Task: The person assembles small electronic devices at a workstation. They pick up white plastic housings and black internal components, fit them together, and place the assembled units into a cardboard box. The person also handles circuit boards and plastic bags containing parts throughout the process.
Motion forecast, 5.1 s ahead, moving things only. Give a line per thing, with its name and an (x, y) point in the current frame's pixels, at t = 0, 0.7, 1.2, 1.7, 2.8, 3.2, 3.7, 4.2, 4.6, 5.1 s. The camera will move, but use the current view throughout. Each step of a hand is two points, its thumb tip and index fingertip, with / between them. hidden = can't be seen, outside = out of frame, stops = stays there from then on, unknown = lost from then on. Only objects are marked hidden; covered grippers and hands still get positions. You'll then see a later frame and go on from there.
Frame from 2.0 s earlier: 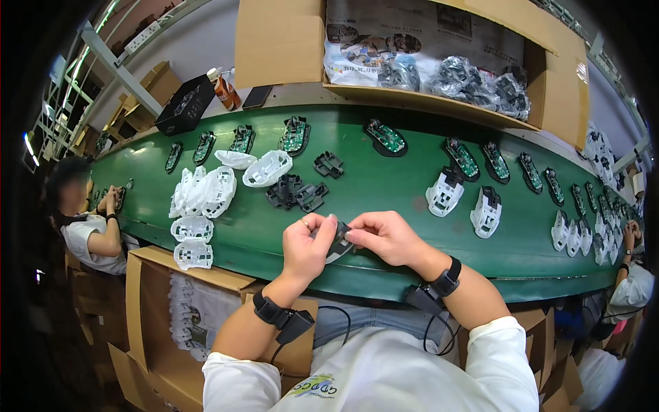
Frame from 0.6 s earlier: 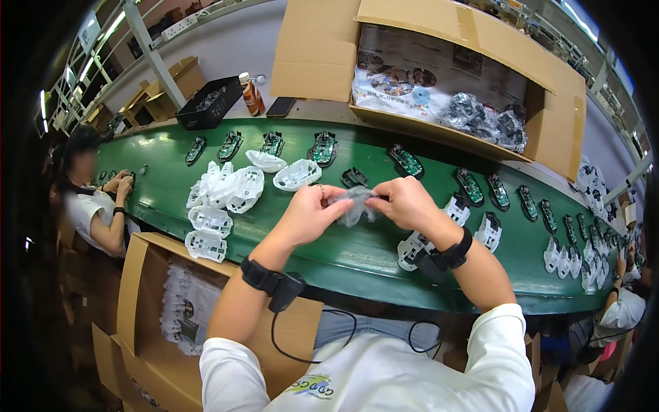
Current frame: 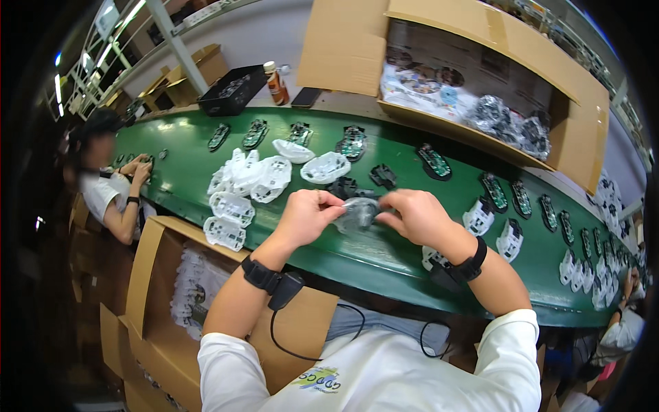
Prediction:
clear plastic parts bag: (358, 214) (413, 138) (513, 229) (456, 166) (417, 204) (442, 177) (493, 214) (486, 184) (436, 213) (408, 222)
clear plastic parts bag: hidden hidden (481, 118) (425, 125) (380, 176) (397, 165) (503, 189) (487, 171) (434, 205) (408, 202)
clear plastic parts bag: hidden hidden hidden hidden hidden hidden (480, 115) (482, 135) (406, 199) (363, 186)
left hand: (340, 210)/(339, 207) (373, 116)/(367, 106) (480, 115)/(472, 106) (412, 105)/(408, 113) (354, 176)/(364, 161) (369, 140)/(372, 132) (479, 111)/(461, 95) (475, 139)/(490, 109) (405, 185)/(398, 170) (356, 156)/(361, 161)
right hand: (382, 211)/(384, 205) (433, 92)/(433, 94) (518, 200)/(511, 196) (444, 130)/(438, 128) (407, 170)/(405, 164) (434, 134)/(430, 128) (511, 187)/(510, 182) (484, 153)/(487, 129) (414, 177)/(408, 177) (387, 203)/(382, 174)

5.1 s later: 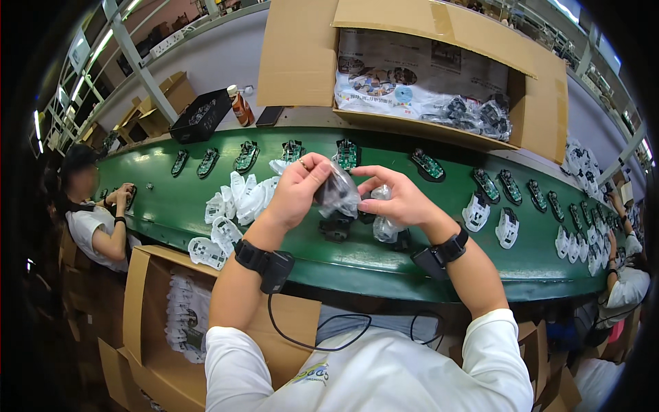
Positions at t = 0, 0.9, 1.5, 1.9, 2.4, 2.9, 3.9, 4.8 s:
clear plastic parts bag: (386, 221) hidden hidden (398, 166) outside hidden hidden hidden
clear plastic parts bag: (383, 202) hidden hidden (398, 166) outside hidden hidden hidden
clear plastic parts bag: (337, 193) (366, 206) (390, 175) (398, 166) outside hidden hidden hidden
left hand: (326, 164)/(331, 169) (341, 193)/(350, 182) (366, 170)/(373, 160) (394, 191)/(382, 154) outside (261, 405)/(255, 408) (293, 360)/(248, 296) (205, 221)/(193, 192)
right hand: (362, 206)/(355, 179) (383, 186)/(378, 185) (400, 146)/(398, 142) (443, 145)/(402, 139) (259, 369)/(237, 363) (274, 370)/(251, 363) (380, 209)/(353, 159) (350, 220)/(338, 194)

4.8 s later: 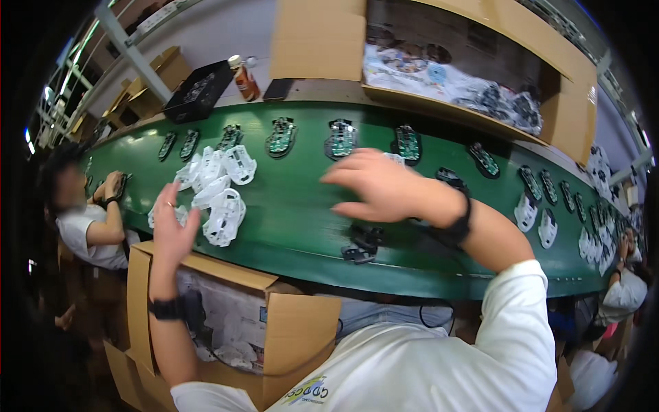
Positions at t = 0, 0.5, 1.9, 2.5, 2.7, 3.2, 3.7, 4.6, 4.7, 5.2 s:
white mouse housing: (392, 161) (392, 169) (383, 207) (375, 218) (373, 216) (374, 224) (360, 222) (480, 218) stops
black plastic button piece: hidden (455, 237) (412, 204) (401, 208) (406, 205) (394, 217) (381, 223) (479, 200) stops
white mouse housing: (223, 218) (223, 218) (223, 218) (223, 218) (223, 218) (223, 218) (223, 218) (229, 211) (232, 197) (340, 235)
black plastic button piece: hidden hidden (323, 211) (323, 211) (323, 211) (323, 211) (323, 211) (368, 208) (394, 208) (395, 215)
left hand: (191, 212)/(176, 182) (394, 198)/(407, 168) (383, 213)/(376, 190) (373, 221)/(366, 204) (374, 220)/(365, 203) (382, 233)/(368, 212) (361, 218)/(361, 217) (222, 209)/(211, 197) (230, 209)/(221, 194) (347, 252)/(353, 220)
right hand: (342, 209)/(329, 181) (452, 253)/(454, 227) (402, 211)/(418, 178) (391, 231)/(394, 191) (391, 232)/(399, 189) (376, 243)/(379, 214) (384, 230)/(380, 219) (372, 204)/(373, 201) (395, 204)/(400, 204) (398, 238)/(395, 205)

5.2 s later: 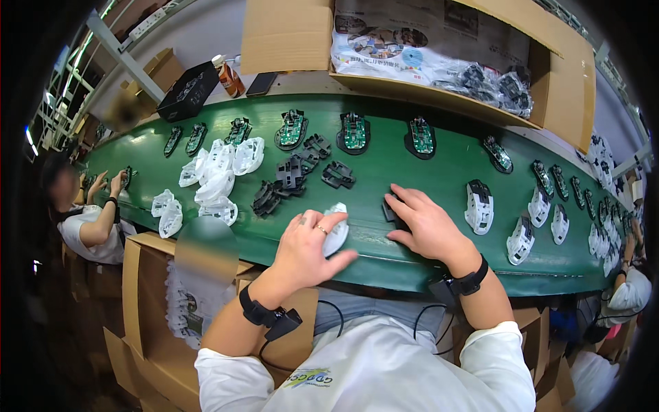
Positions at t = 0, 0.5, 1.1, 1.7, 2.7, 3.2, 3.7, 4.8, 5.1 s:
white mouse housing: (334, 229) (336, 217) (340, 224) (460, 205) stops
black plastic button piece: (392, 209) (362, 213) (365, 221) (463, 184) stops
white mouse housing: (215, 187) (215, 187) (215, 187) (215, 187) (331, 212) (332, 209) (324, 213) (429, 169) (429, 169)
black plastic button piece: (338, 175) (338, 175) (338, 175) (338, 175) (382, 200) (356, 196) (344, 208) (431, 171) (451, 162)
white mouse housing: (218, 211) (218, 211) (218, 211) (218, 211) (218, 211) (218, 211) (218, 211) (232, 200) (229, 198)
pile of black plastic pieces: (289, 176) (289, 176) (289, 176) (289, 176) (289, 176) (289, 176) (289, 176) (289, 176) (286, 195)
left hand: (338, 246)/(343, 212) (350, 223)/(338, 198) (351, 228)/(344, 209) (290, 195)/(275, 181) (336, 223)/(327, 198) (331, 209)/(329, 198) (331, 216)/(328, 205) (248, 198)/(230, 179) (236, 207)/(226, 189)
right hand: (394, 232)/(390, 197) (358, 236)/(362, 194) (352, 238)/(361, 208) (463, 172)/(470, 160) (382, 220)/(380, 186) (354, 217)/(365, 184) (344, 228)/(352, 200) (448, 161)/(456, 143) (292, 194)/(283, 162)

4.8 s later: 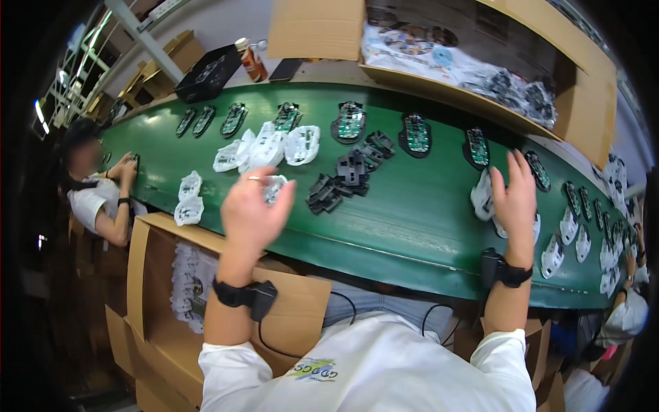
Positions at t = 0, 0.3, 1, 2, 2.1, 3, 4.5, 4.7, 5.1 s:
black plastic button piece: (481, 179) (499, 172) stops
white mouse housing: (272, 190) (263, 187) (372, 219) (364, 214) (366, 205) (425, 210) (458, 206) stops
black plastic button piece: hidden hidden (421, 197) (378, 206) (380, 205) (443, 190) (477, 197) stops
white mouse housing: (302, 145) (302, 145) (302, 145) (302, 145) (302, 145) (302, 145) (346, 215) (344, 214) (340, 216)
pile of black plastic pieces: (350, 171) (331, 190) (347, 175) stops
left hand: (293, 190)/(273, 167) (272, 197)/(262, 176) (365, 229)/(369, 209) (355, 208)/(361, 220) (358, 211)/(362, 223) (335, 185)/(329, 168) (351, 217)/(347, 204) (349, 219)/(346, 207) (355, 230)/(344, 208)
right hand: (495, 171)/(503, 155) (336, 188)/(330, 154) (405, 220)/(417, 184) (371, 240)/(379, 196) (368, 241)/(379, 193) (445, 195)/(449, 184) (360, 234)/(373, 194) (359, 236)/(372, 195) (352, 239)/(365, 203)

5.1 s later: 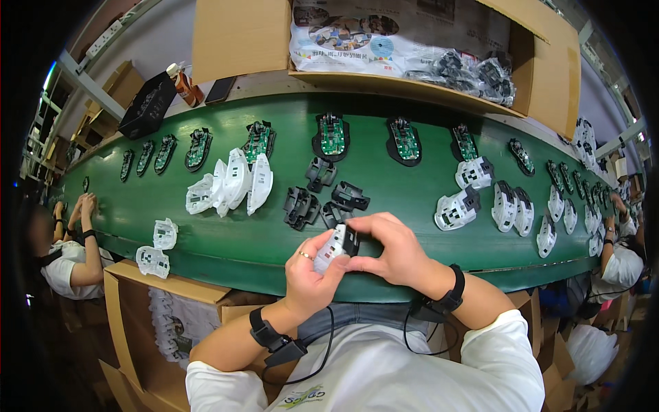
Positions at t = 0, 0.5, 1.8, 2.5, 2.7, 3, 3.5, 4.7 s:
white mouse housing: (332, 248) (315, 250) (428, 196) stops
black plastic button piece: (350, 240) (340, 252) (434, 176) stops
white mouse housing: (259, 183) (259, 183) (270, 221) (285, 224) (307, 235) (305, 245) (290, 251) (391, 188)
black plastic button piece: hidden hidden (375, 196) (374, 212) (333, 232) (327, 239) (315, 251) (393, 164)
white mouse housing: (237, 179) (237, 179) (237, 179) (237, 179) (237, 179) (237, 179) (237, 179) (265, 227)
left hand: (348, 257)/(331, 235) (336, 248)/(319, 242) (280, 226)/(269, 199) (291, 230)/(283, 208) (317, 243)/(304, 216) (325, 252)/(311, 226) (302, 244)/(297, 240) (275, 228)/(271, 205)
right hand: (348, 268)/(353, 225) (347, 261)/(346, 238) (376, 209)/(368, 185) (369, 231)/(374, 187) (333, 254)/(336, 200) (322, 261)/(321, 210) (325, 250)/(319, 235) (325, 248)/(327, 204)

